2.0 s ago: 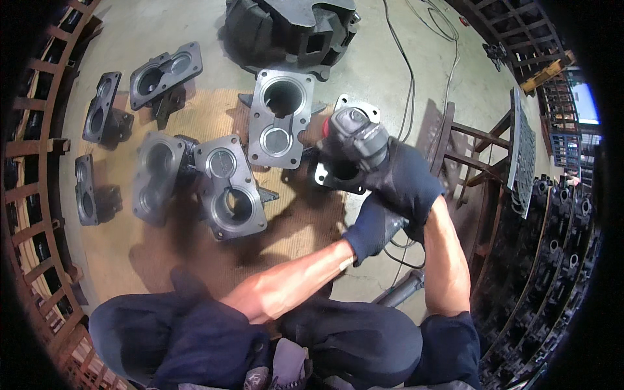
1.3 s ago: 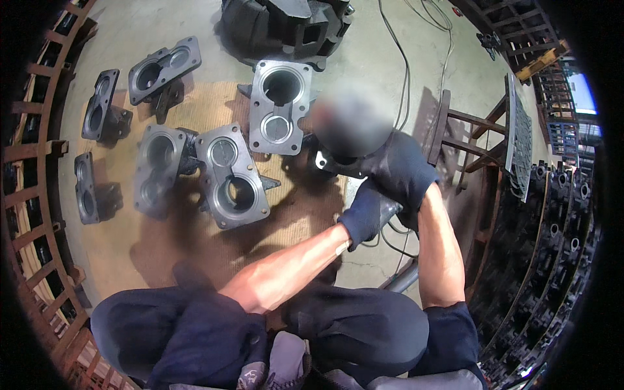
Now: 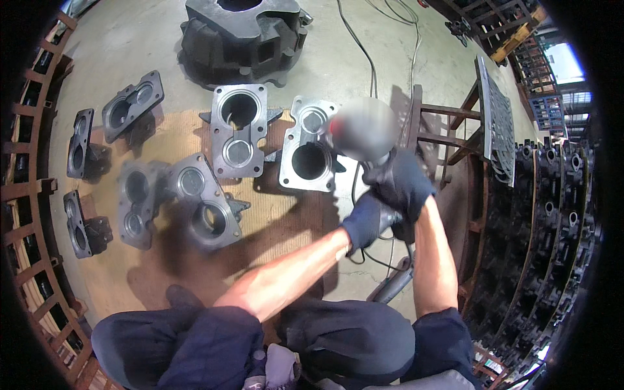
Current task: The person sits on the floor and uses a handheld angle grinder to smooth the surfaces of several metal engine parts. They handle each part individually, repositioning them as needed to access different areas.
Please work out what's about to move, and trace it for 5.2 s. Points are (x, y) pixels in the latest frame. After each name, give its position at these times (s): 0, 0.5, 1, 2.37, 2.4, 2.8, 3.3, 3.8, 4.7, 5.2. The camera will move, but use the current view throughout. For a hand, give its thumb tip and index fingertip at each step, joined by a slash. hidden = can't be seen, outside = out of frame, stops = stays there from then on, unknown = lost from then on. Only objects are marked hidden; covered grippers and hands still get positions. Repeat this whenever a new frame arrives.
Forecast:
angle grinder: (373, 146) (366, 123) (361, 118) (336, 161) (334, 166) (357, 110) (364, 190) (362, 114) (352, 162) (314, 176)
left hand: (402, 217)/(403, 203) (400, 188)/(400, 183) (404, 178)/(404, 174) (384, 218)/(384, 201) (382, 215)/(382, 199) (402, 174)/(402, 167) (397, 238)/(401, 219) (401, 179)/(400, 176) (393, 213)/(397, 199) (364, 208)/(375, 194)
right hand: (368, 175)/(372, 165) (365, 157)/(368, 142) (364, 145)/(371, 132) (340, 193)/(350, 170) (340, 196)/(350, 172) (360, 144)/(368, 129) (364, 217)/(372, 199) (369, 154)/(365, 146) (352, 200)/(358, 173) (318, 210)/(325, 178)

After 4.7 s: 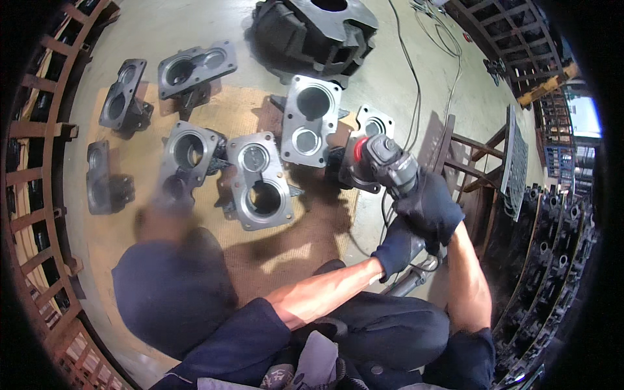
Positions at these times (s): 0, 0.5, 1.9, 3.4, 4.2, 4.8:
angle grinder: (396, 171) (362, 176) (346, 139) (323, 106) (330, 95) (365, 154)
left hand: (419, 222)/(424, 210) (398, 212)/(408, 202) (391, 182)/(387, 167) (366, 146)/(371, 134) (378, 147)/(380, 135) (404, 201)/(408, 187)
right hand: (397, 203)/(402, 181) (367, 207)/(375, 180) (340, 164)/(347, 142) (329, 133)/(337, 112) (343, 122)/(348, 107) (371, 175)/(373, 157)

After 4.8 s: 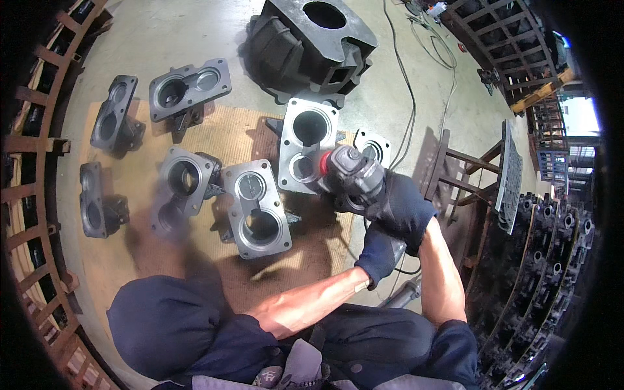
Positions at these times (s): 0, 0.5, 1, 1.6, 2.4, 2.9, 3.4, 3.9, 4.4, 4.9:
angle grinder: (362, 178) (370, 146) (360, 166) (335, 161) (342, 194) (335, 200) (362, 173) (358, 211) (360, 218) (367, 207)
left hand: (399, 224)/(403, 209) (399, 199)/(403, 184) (393, 218)/(398, 205) (373, 202)/(379, 189) (376, 224)/(384, 212) (371, 234)/(379, 223) (394, 225)/(399, 209) (388, 250)/(393, 238) (395, 265)/(398, 252) (392, 246)/(400, 236)
right hand: (368, 202)/(370, 183) (363, 177)/(371, 160) (364, 196)/(369, 176) (342, 197)/(351, 172) (345, 226)/(354, 199) (348, 234)/(358, 205) (366, 202)/(373, 182) (361, 241)/(371, 216) (364, 250)/(372, 224) (372, 241)/(379, 216)

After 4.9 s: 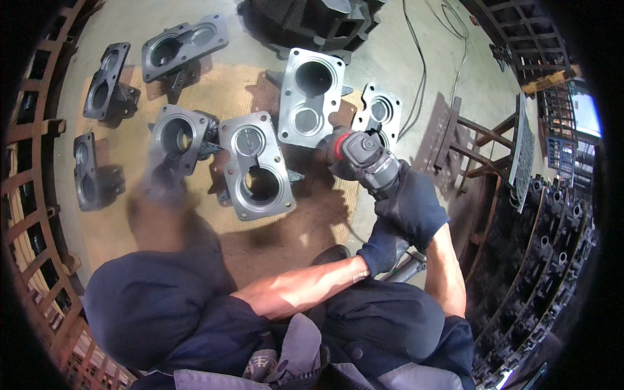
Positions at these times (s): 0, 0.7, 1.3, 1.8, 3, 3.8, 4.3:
angle grinder: (376, 168) (388, 165) (364, 162) (347, 94) (357, 67) (356, 139) (385, 164)
left hand: (402, 212)/(410, 202) (408, 215)/(415, 203) (391, 206)/(398, 194) (396, 152)/(399, 139) (398, 131)/(396, 117) (400, 192)/(397, 168) (245, 167)/(223, 145)
right hand: (381, 204)/(389, 178) (384, 198)/(394, 171) (370, 193)/(378, 167) (352, 122)/(363, 101) (360, 98)/(362, 80) (369, 170)/(370, 144) (381, 205)/(386, 185)

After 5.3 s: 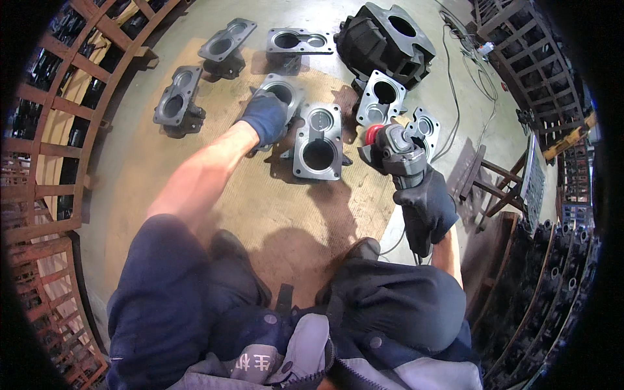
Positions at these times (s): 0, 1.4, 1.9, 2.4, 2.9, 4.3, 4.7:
angle grinder: (405, 162) (375, 149) (377, 148) (372, 153) (373, 142) (379, 135) (374, 121)
two-bore metal casting: (274, 105) (237, 111) stops
left hand: (276, 123)/(278, 112) (412, 200)/(418, 189) (418, 204)/(419, 191) (416, 205)/(415, 191) (417, 190)/(416, 175) (425, 183)/(423, 171) (415, 170)/(412, 156)
right hand: (398, 195)/(403, 176) (379, 173)/(383, 153) (381, 169)/(384, 153) (378, 172)/(381, 155) (378, 162)/(381, 146) (383, 155)/(382, 139) (373, 145)/(375, 133)

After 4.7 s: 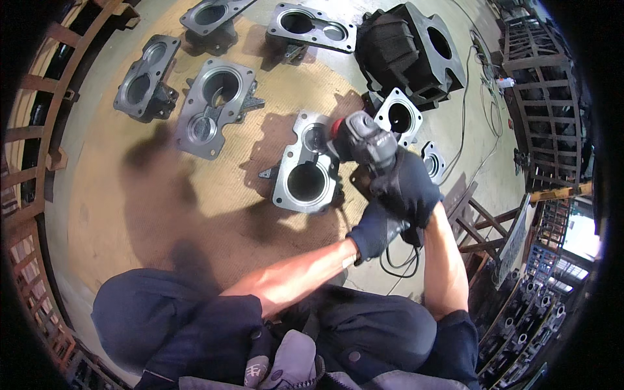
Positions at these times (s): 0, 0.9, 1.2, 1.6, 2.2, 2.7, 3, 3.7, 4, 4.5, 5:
angle grinder: (376, 149) (371, 137) (348, 129) (334, 134) (339, 158) (338, 134) (331, 187) (332, 197) (333, 209) (322, 171) (342, 218)
left hand: (407, 215)/(406, 196) (404, 200)/(411, 181) (393, 183)/(398, 170) (386, 188)/(388, 173) (391, 214)/(392, 195) (387, 198)/(390, 187) (375, 226)/(380, 208) (378, 237)/(384, 224) (378, 252)/(384, 237) (369, 218)/(376, 204) (379, 262)/(387, 254)
right hand: (371, 184)/(375, 165) (370, 171)/(376, 149) (355, 165)/(360, 141) (341, 169)/(345, 140) (342, 192)/(348, 161) (336, 170)/(345, 145) (335, 222)/(344, 192) (340, 234)/(349, 202) (340, 249)/(348, 216) (331, 213)/(337, 185) (351, 258)/(358, 230)

